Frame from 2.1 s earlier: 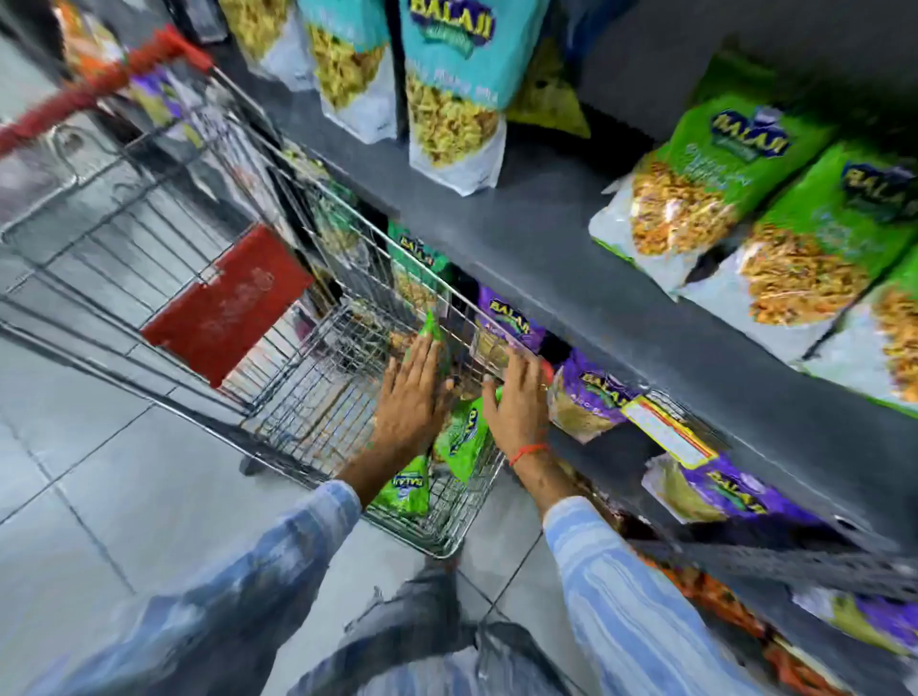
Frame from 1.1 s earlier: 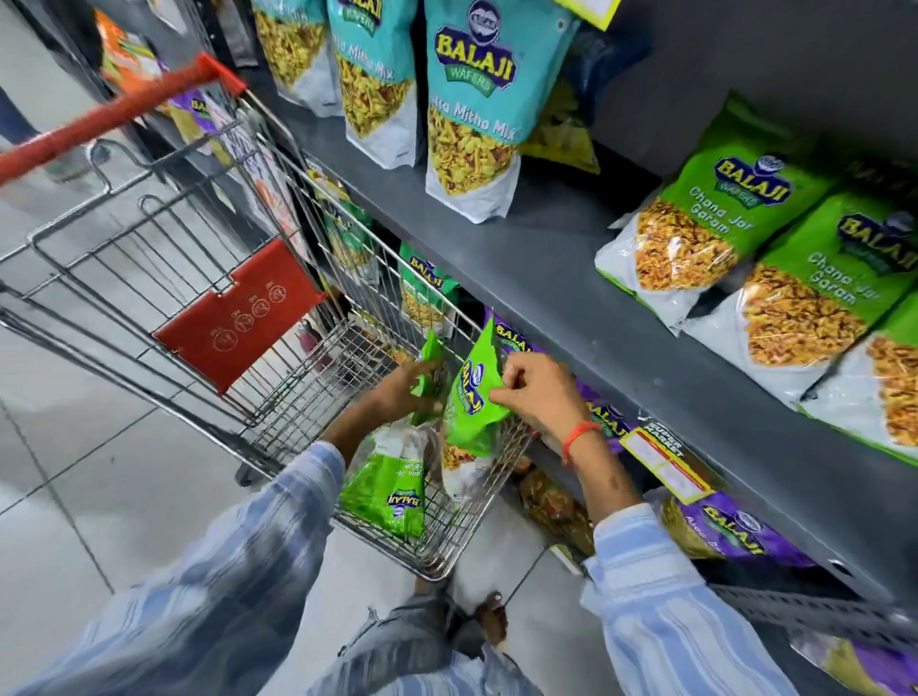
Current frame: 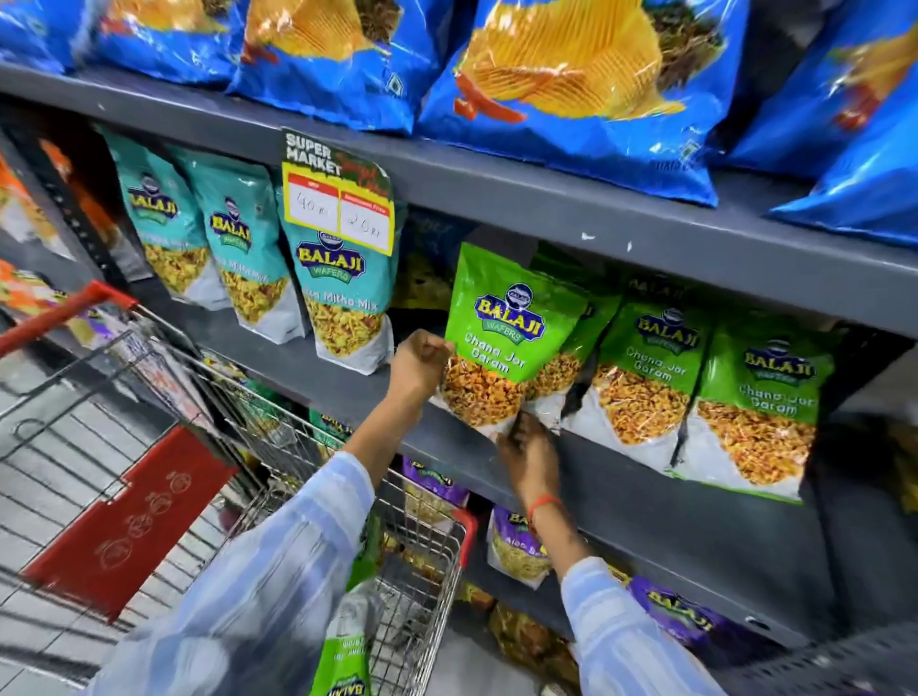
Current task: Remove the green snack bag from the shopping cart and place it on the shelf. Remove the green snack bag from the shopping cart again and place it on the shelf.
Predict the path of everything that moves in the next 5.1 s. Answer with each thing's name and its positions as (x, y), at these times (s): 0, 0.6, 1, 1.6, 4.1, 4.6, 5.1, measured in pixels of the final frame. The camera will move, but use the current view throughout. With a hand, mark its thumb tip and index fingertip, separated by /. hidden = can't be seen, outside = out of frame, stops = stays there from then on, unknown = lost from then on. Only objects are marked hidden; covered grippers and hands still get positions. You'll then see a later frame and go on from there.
green Balaji snack bag: (367, 548) (367, 548) (351, 526) (350, 500) (583, 392) stops
green Balaji snack bag: (344, 650) (344, 650) (344, 650) (344, 650) (325, 605) (349, 566) (414, 494)
left hand: (449, 348)/(444, 353) (383, 409)/(385, 403) (352, 563)/(342, 570) (317, 481)/(317, 483) (297, 602)/(283, 621) (320, 554)/(323, 553) (366, 453)/(368, 430)
right hand: (499, 428)/(503, 422) (446, 454)/(458, 433) (379, 550)/(386, 530) (396, 554)/(411, 498) (369, 613)/(373, 603) (407, 564)/(398, 552) (425, 561)/(435, 510)

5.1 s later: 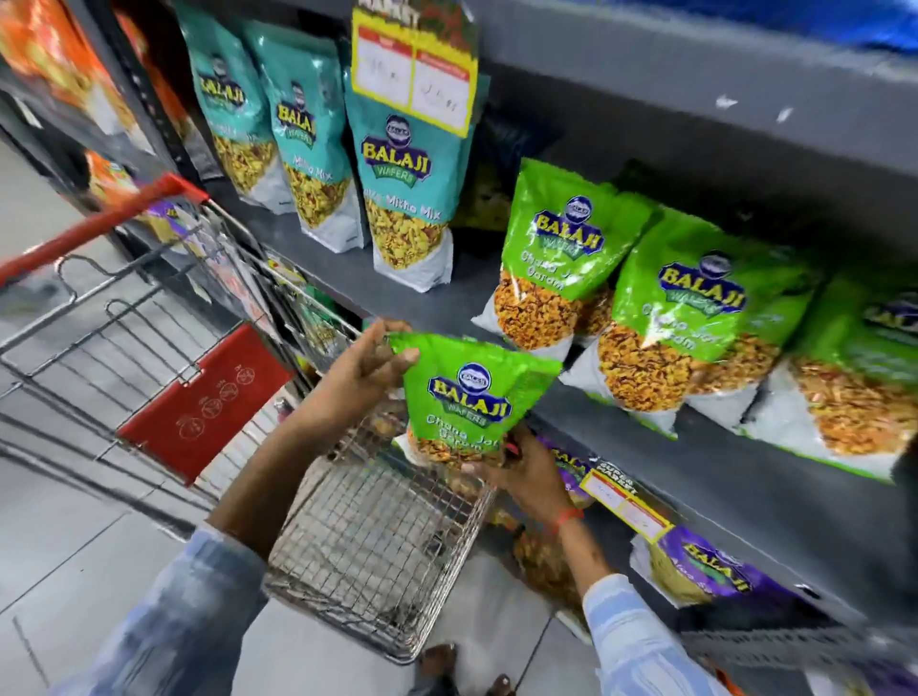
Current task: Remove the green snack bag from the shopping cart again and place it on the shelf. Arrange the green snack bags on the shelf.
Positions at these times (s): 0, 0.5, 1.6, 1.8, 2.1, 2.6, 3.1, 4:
green Balaji snack bag: (466, 400) (690, 353) (879, 443) (843, 439) (853, 434) (840, 419) (863, 421) outside
left hand: (420, 357)/(423, 336) (628, 437)/(615, 381) outside outside outside (831, 300)/(810, 286) (781, 480)/(777, 410) (689, 360)/(676, 307)
right hand: (466, 473)/(480, 428) (671, 435)/(689, 405) (748, 486)/(812, 446) (746, 492)/(812, 454) (751, 494)/(804, 456) (757, 493)/(805, 462) (802, 496)/(862, 484) (707, 409)/(756, 377)

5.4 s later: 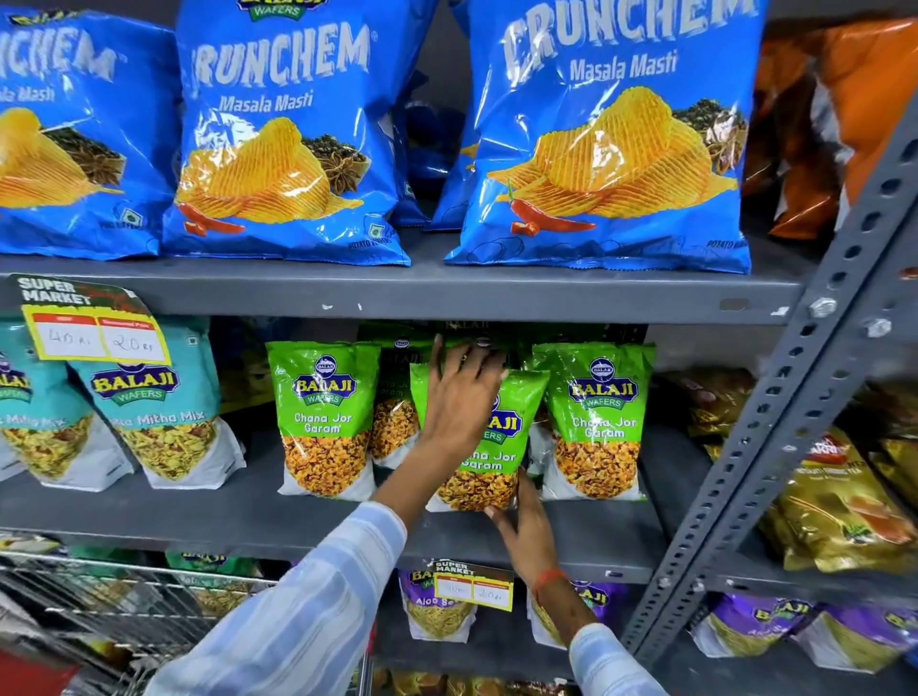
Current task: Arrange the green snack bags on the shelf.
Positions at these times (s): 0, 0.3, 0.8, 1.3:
green Balaji snack bag: (326, 418) (326, 418) (326, 418) (354, 416)
left hand: (495, 380)/(497, 357) (488, 362)/(486, 354) (357, 410)/(309, 387) (327, 447)/(333, 444)
right hand: (488, 508)/(510, 468) (492, 498)/(508, 460) (438, 461)/(456, 422) (367, 499)/(393, 463)

